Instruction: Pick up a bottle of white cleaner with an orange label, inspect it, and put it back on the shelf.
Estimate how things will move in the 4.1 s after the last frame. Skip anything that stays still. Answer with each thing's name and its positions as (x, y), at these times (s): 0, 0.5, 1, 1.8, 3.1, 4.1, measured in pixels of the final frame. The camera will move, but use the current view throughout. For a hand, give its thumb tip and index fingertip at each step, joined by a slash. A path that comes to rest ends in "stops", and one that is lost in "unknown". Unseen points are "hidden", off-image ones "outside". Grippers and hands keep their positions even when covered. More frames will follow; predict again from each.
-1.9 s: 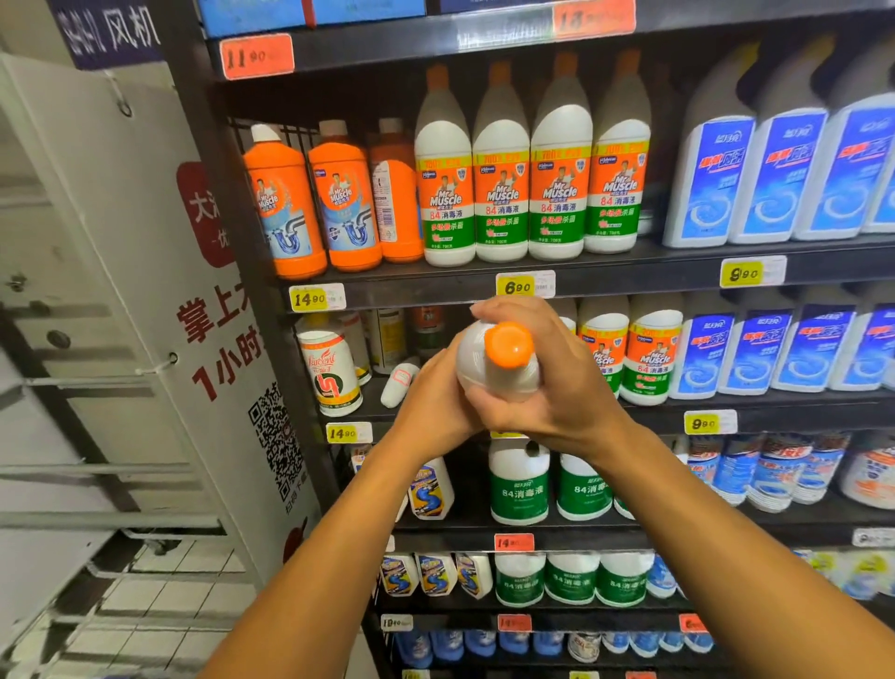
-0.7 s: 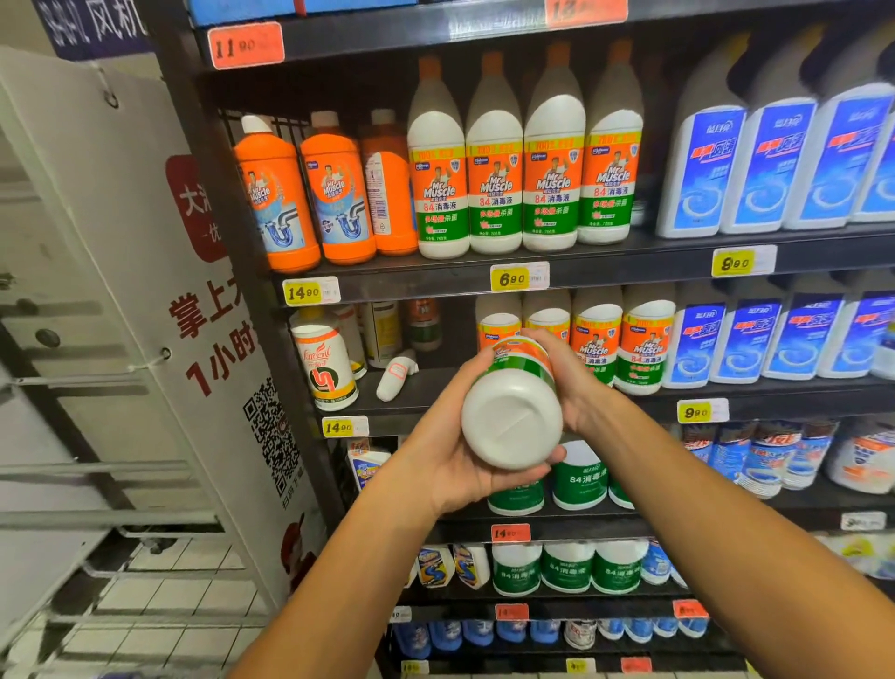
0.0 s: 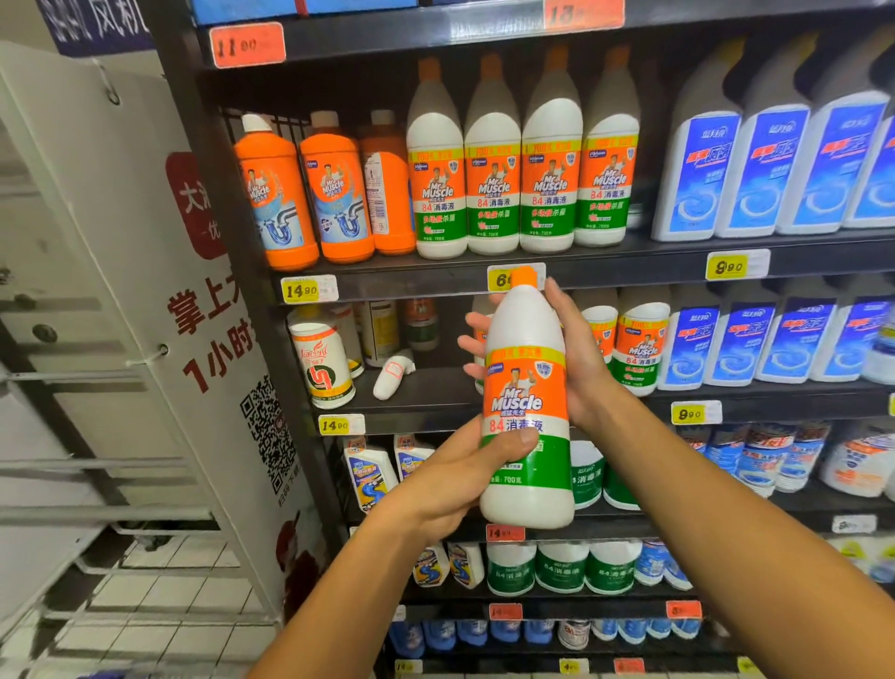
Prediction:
white Mr Muscle bottle with orange cap and label: (526, 406) (521, 395) (504, 398) (523, 389) (496, 429) (437, 434)
left hand: (533, 441)/(539, 423) (532, 458)/(513, 408) (521, 460)/(524, 427) (499, 416)/(510, 403) (490, 454)/(560, 466) (447, 460)/(443, 431)
right hand: (535, 282)/(485, 304) (509, 287)/(497, 308) (513, 279)/(489, 296) (508, 275)/(506, 300) (495, 293)/(472, 314) (438, 334)/(439, 345)

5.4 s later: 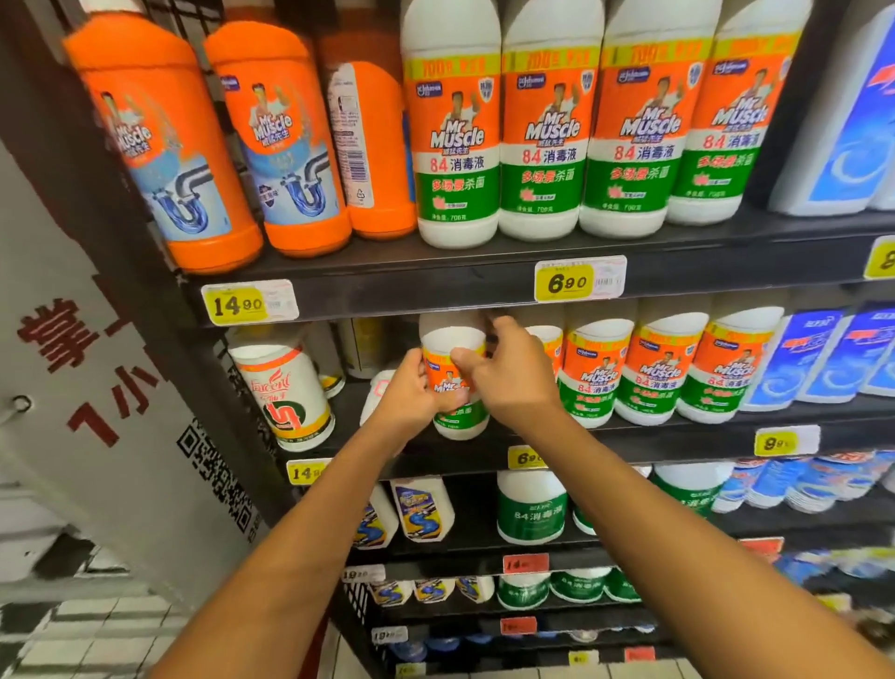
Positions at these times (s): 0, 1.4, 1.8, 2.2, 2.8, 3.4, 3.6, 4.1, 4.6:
white Mr Muscle bottle with orange cap and label: (454, 101) (454, 101) (452, 96) (462, 96) (586, 104) (850, 224) (858, 245) (831, 344) (776, 399)
left hand: (467, 397)/(442, 357) (398, 146)/(405, 116) (429, 180)/(413, 134) (474, 199)/(435, 129) (635, 243)/(561, 177) outside/(820, 275) outside/(849, 283) outside/(828, 354) outside/(752, 408)
right hand: (453, 346)/(477, 328) outside outside outside outside outside outside/(828, 16) outside/(802, 138) (853, 131)/(761, 181)

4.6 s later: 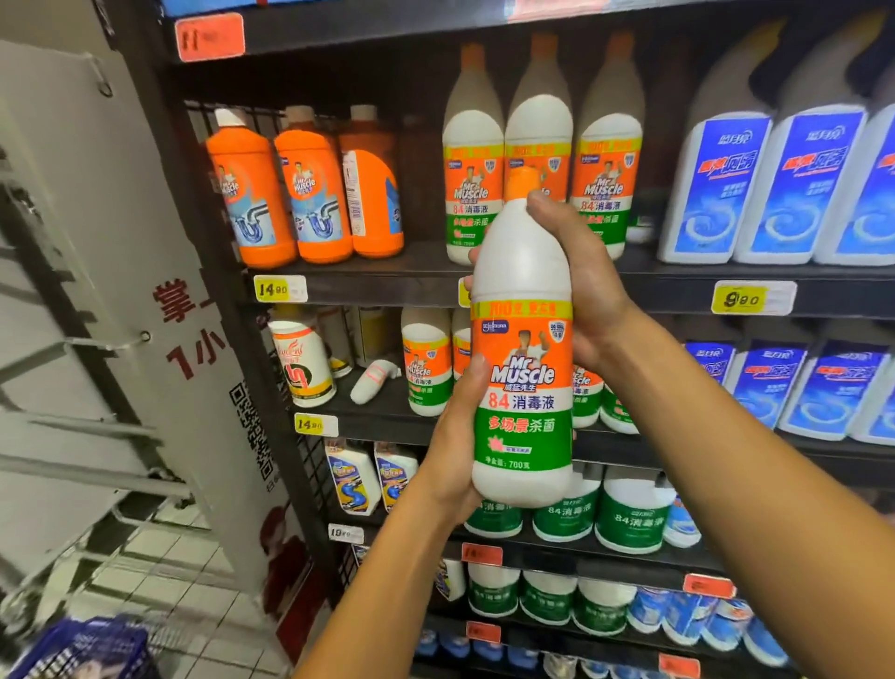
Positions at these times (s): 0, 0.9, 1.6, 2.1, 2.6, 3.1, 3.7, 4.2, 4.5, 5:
white Mr Muscle bottle with orange cap and label: (522, 350) (502, 333) (511, 320) (488, 308) (492, 293) (504, 295) (497, 279) (512, 297) (510, 293) (504, 295)
left hand: (510, 369)/(543, 370) (464, 336)/(498, 341) (453, 324)/(497, 335) (446, 307)/(529, 327) (436, 305)/(494, 312) (524, 361)/(509, 315) (516, 339)/(506, 260) (532, 295)/(536, 306) (502, 229)/(550, 277) (528, 314)/(519, 313)
right hand: (522, 203)/(488, 225) (476, 202)/(475, 224) (487, 175)/(488, 199) (482, 154)/(461, 184) (457, 153)/(462, 182) (470, 158)/(473, 178) (458, 284)/(471, 209) (497, 178)/(470, 204) (492, 193)/(465, 237) (497, 183)/(471, 198)

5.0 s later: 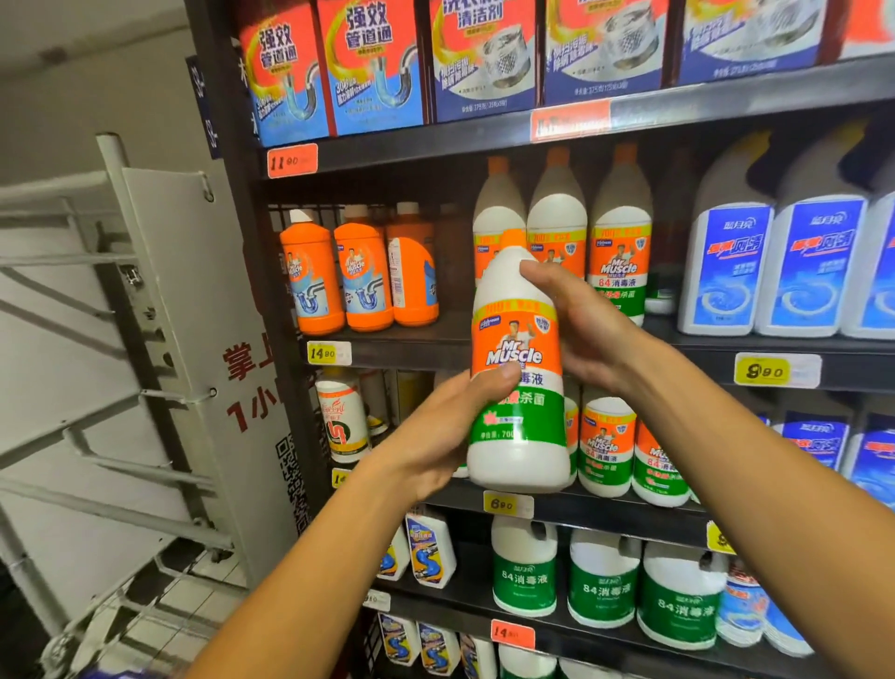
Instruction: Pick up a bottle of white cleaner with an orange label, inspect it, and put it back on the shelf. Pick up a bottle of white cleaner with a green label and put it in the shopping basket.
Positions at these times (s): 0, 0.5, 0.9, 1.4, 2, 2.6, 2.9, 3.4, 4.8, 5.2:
white Mr Muscle bottle with orange cap and label: (517, 367) (514, 350) (473, 321) (436, 264) (448, 260) stops
left hand: (536, 385)/(536, 382) (536, 385)/(521, 359) (495, 352)/(462, 309) (441, 295)/(429, 262) (461, 299)/(435, 257) (463, 298)/(420, 258) (454, 307)/(428, 262) (579, 337)/(579, 300) outside outside
right hand: (513, 272)/(493, 282) (501, 268)/(505, 228) (448, 243)/(476, 227) (411, 202)/(444, 197) (422, 217)/(454, 184) (456, 234)/(470, 198) (513, 251)/(523, 216) (753, 334)/(760, 290) outside outside

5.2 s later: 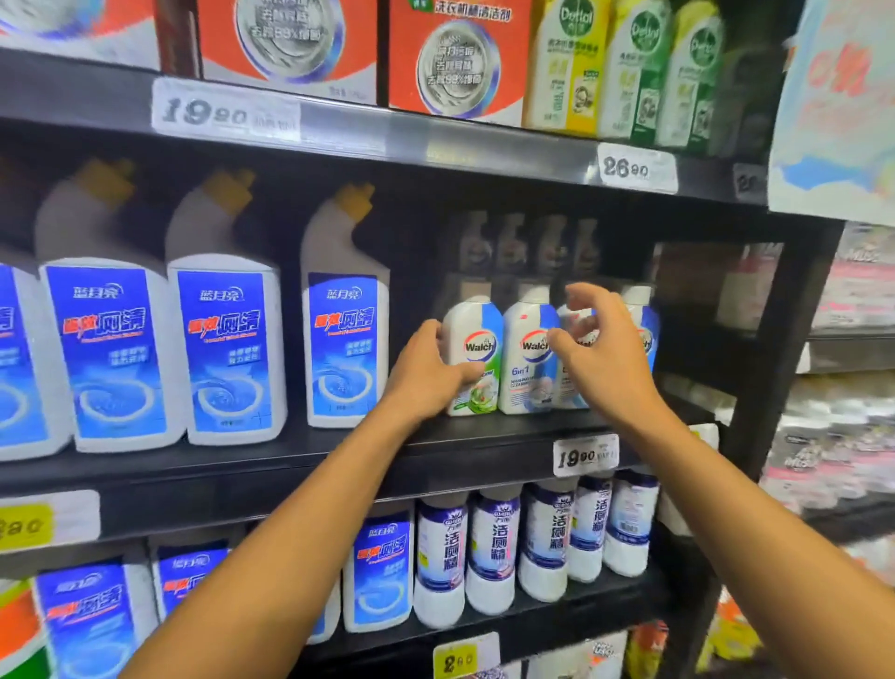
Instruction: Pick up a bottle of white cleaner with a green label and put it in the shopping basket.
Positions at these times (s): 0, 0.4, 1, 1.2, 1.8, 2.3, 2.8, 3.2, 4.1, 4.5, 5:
white Walch bottle with green label: (473, 350) (478, 331) (586, 487) (586, 515) (525, 572) (487, 605) (489, 606) (489, 591) (472, 571) (470, 564) (454, 526)
left hand: (482, 374)/(453, 347) (481, 373)/(448, 317) (611, 524)/(570, 499) (623, 604)/(577, 548) (544, 678)/(505, 581) outside/(456, 601) outside/(477, 611) outside/(467, 600) outside/(456, 578) (495, 676)/(454, 576) (400, 637)/(400, 547)
right hand: (553, 333)/(565, 290) (540, 347)/(549, 309) (566, 408)/(541, 420) (572, 434)/(549, 446) (534, 509)/(503, 419) (501, 496)/(478, 486) (511, 467)/(448, 461) (519, 443)/(449, 453) (515, 431)/(493, 443) (537, 450)/(512, 452) (548, 482)/(528, 461)

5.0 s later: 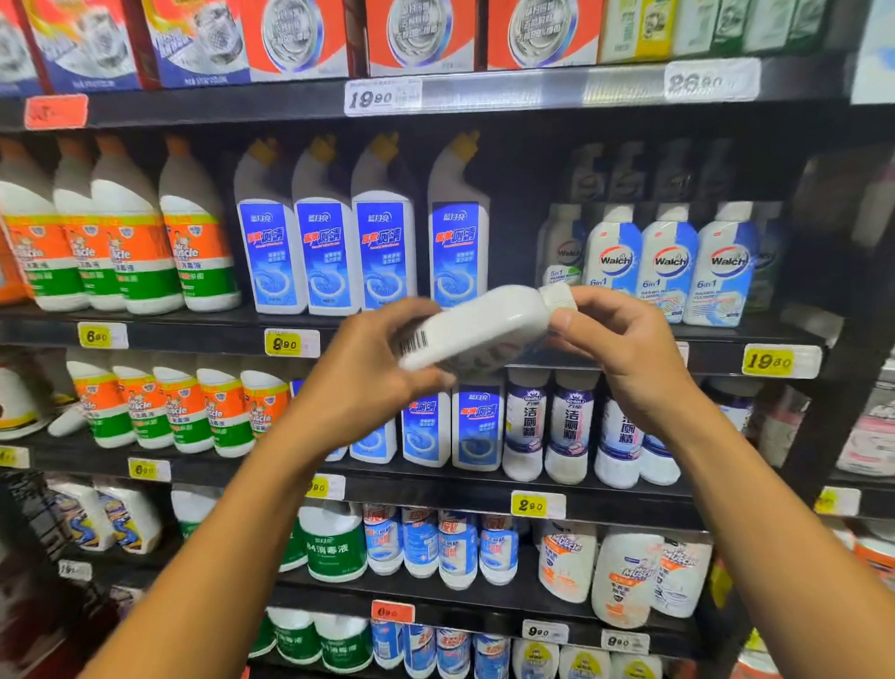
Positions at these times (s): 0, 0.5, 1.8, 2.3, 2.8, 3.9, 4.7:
white Walch bottle with green label: (482, 329) (512, 349) outside outside outside outside outside
left hand: (451, 386)/(450, 332) (515, 411)/(500, 375) outside outside outside outside outside
right hand: (550, 317)/(539, 304) (518, 313)/(509, 317) outside outside outside outside outside

